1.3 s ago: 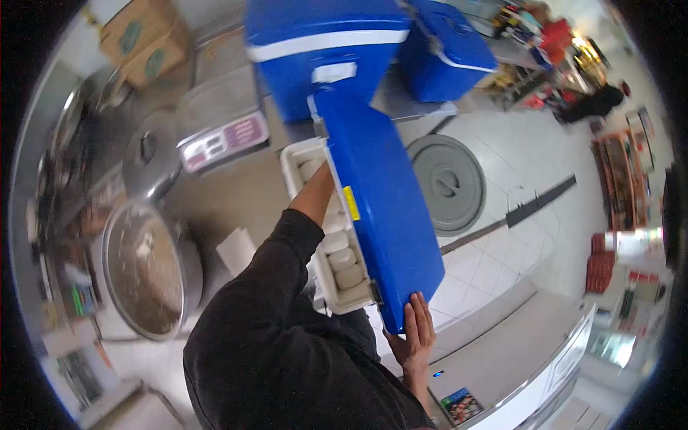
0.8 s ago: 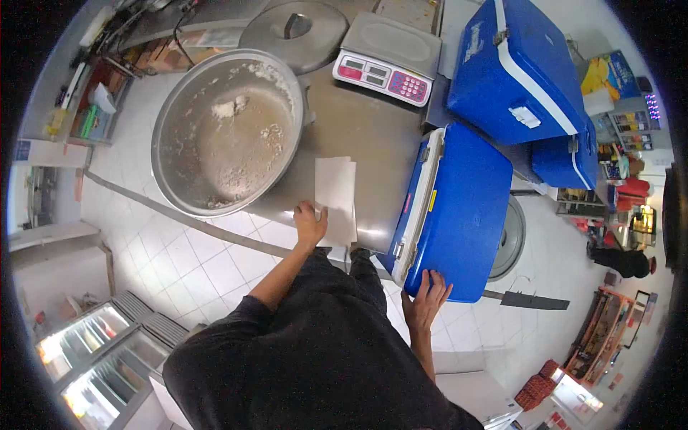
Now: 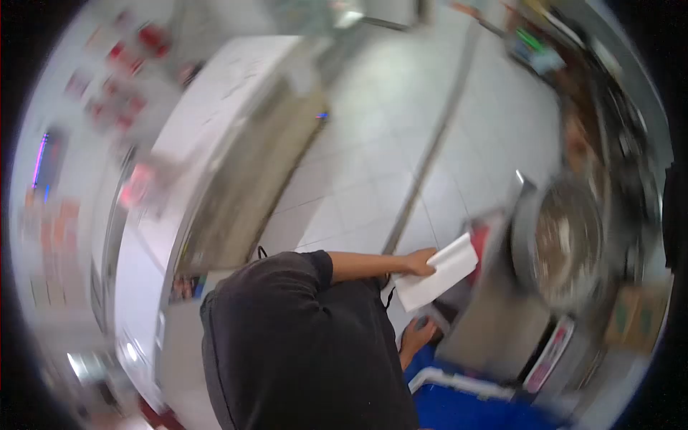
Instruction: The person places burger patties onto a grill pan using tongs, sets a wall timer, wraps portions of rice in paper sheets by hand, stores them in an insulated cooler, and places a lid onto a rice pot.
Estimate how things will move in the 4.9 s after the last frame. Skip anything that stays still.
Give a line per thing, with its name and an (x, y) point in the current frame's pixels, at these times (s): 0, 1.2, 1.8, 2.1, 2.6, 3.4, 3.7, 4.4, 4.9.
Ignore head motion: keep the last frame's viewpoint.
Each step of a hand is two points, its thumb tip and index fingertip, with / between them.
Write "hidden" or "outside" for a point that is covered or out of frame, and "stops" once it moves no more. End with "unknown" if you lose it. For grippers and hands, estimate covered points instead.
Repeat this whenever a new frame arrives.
round steel pot lid: (592, 287) (592, 287) (592, 287) (592, 287) (592, 287) (588, 281) (590, 280) (611, 313) (586, 328)
left hand: (432, 269)/(437, 256) (127, 155)/(123, 157) (335, 168)/(342, 164) (443, 175)/(440, 183) (537, 153)/(533, 166) (560, 158)/(557, 169) (559, 154)/(558, 165) (563, 158)/(562, 167) (569, 158)/(564, 166)
right hand: (417, 320)/(428, 318) (332, 267)/(338, 272) (357, 270)/(354, 273) (420, 277)/(421, 276) (526, 331)/(524, 327) (597, 285)/(593, 289) (601, 281)/(600, 281) (620, 325)/(614, 325) (603, 335)/(593, 339)

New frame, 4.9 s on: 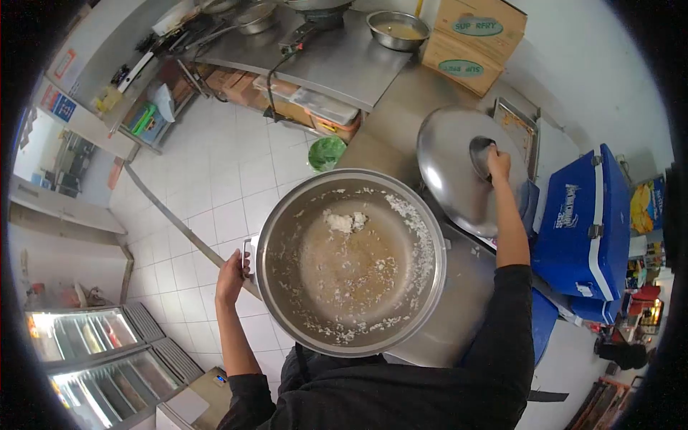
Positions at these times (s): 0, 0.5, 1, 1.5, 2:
round steel pot lid: (473, 170) (447, 106) (460, 135) (496, 186) (497, 195)
right hand: (492, 143)/(492, 158) (468, 94)/(470, 109) (474, 109)/(483, 125) (514, 164)/(524, 178) (512, 173)/(521, 189)

